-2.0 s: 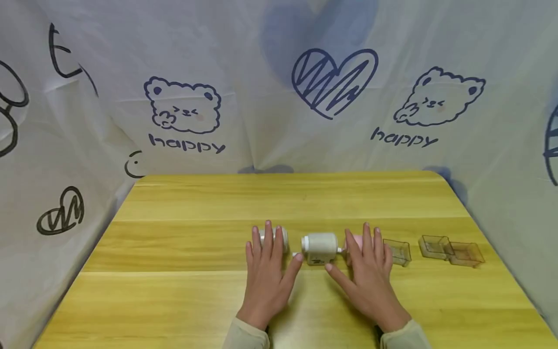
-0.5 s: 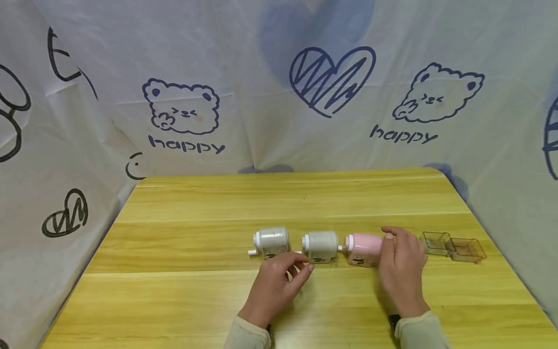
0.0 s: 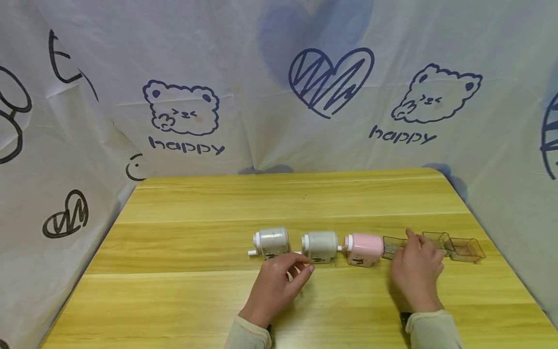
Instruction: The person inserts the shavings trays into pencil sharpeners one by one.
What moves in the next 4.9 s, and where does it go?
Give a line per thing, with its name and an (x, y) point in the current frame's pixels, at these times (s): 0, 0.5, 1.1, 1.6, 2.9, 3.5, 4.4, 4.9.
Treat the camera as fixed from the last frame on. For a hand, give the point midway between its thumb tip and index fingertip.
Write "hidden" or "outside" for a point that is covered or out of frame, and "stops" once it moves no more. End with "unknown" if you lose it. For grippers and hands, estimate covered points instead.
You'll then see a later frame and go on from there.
clear grey shavings tray: (395, 248) (395, 248) (395, 249) (397, 245) (362, 238) (330, 272) (325, 293) (325, 298)
left hand: (309, 261) (309, 262) (309, 261) (308, 262) (307, 261) (301, 256) (296, 253) (295, 251)
right hand: (396, 234) (389, 240) (389, 242) (393, 241) (357, 237) (328, 267) (323, 287) (323, 292)

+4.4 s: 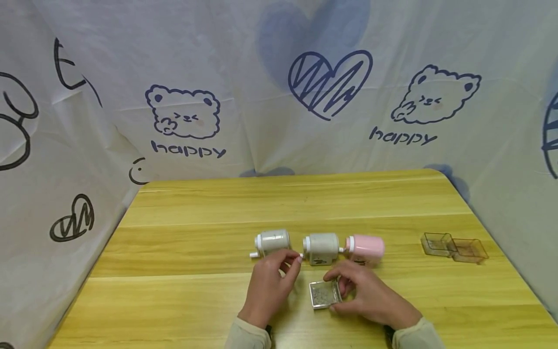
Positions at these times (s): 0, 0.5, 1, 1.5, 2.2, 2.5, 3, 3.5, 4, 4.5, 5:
grey pencil sharpener: (274, 241) (274, 241) (274, 241) (274, 241) (274, 241) (274, 241) (274, 241) (276, 243) (276, 245) (276, 247) (278, 255)
left hand: (297, 254) (296, 252) (295, 251) (290, 245) (275, 233) (273, 234) (273, 237) (273, 238) (273, 241) (273, 243) (276, 252)

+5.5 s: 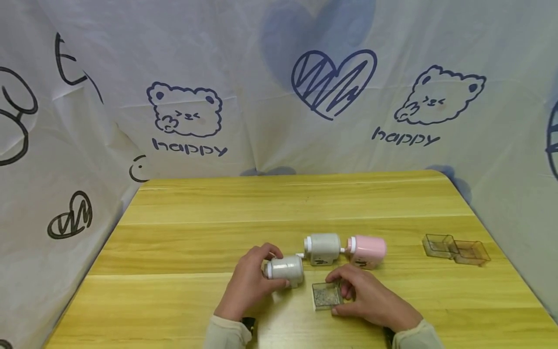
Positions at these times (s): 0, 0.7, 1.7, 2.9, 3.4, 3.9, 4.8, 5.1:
grey pencil sharpener: (285, 270) (294, 281) stops
clear grey shavings tray: (328, 295) (328, 293) (320, 288) (315, 286) (314, 287) (313, 287) (306, 293) hidden
left hand: (282, 266) (291, 275) stops
right hand: (325, 291) (326, 288) (317, 281) (308, 278) (307, 280) (306, 279) (301, 278) (301, 278)

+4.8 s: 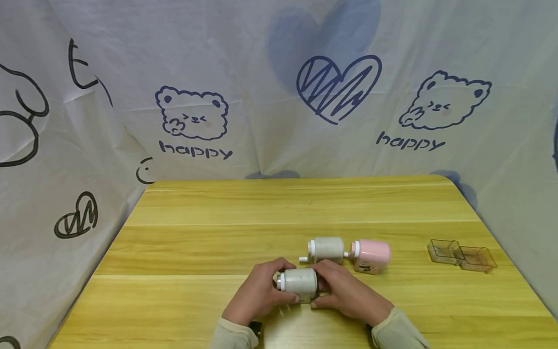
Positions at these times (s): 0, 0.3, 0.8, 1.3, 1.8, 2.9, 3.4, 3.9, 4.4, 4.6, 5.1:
grey pencil sharpener: (299, 285) (299, 285) (299, 284) (299, 284) (299, 284) (277, 257) (278, 257) (276, 251) stops
right hand: (305, 281) (305, 281) (302, 280) (301, 280) (300, 281) (320, 284) (338, 279) (383, 238) (404, 227) (402, 234) (397, 246)

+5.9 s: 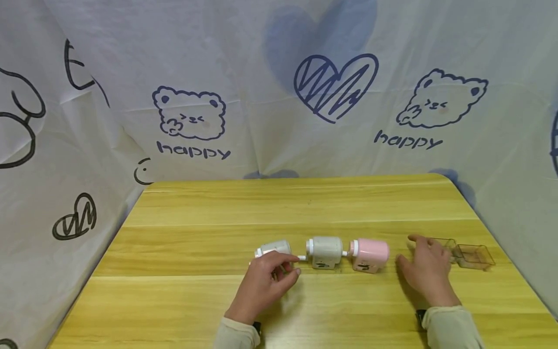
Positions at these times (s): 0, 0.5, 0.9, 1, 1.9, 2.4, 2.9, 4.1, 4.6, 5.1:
grey pencil sharpener: (324, 252) (324, 252) (324, 252) (324, 252) (324, 252) (324, 252) (324, 252) (324, 252) (324, 252) (318, 272)
clear grey shavings tray: (443, 248) (432, 247) (428, 247) (427, 247) (423, 242) (427, 223) (388, 236) (346, 293) stops
left hand: (296, 262) (296, 262) (296, 261) (296, 261) (294, 262) (295, 262) (297, 260) (315, 242) (313, 245) (306, 263)
right hand: (396, 242) (405, 238) (417, 244) (420, 245) (418, 238) (422, 224) (385, 234) (347, 285) stops

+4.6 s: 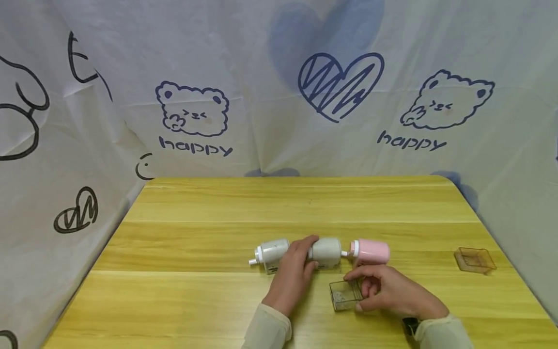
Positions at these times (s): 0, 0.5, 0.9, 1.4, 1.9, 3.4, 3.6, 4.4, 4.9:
grey pencil sharpener: (324, 252) (318, 272) (313, 278) (312, 280) (312, 286) stops
clear grey shavings tray: (346, 295) (347, 294) (347, 293) (347, 292) (348, 292) (336, 290) stops
left hand: (314, 245) (306, 263) (301, 268) (305, 272) (303, 280) stops
right hand: (347, 286) (348, 287) (348, 287) (348, 286) (348, 286) (333, 285) stops

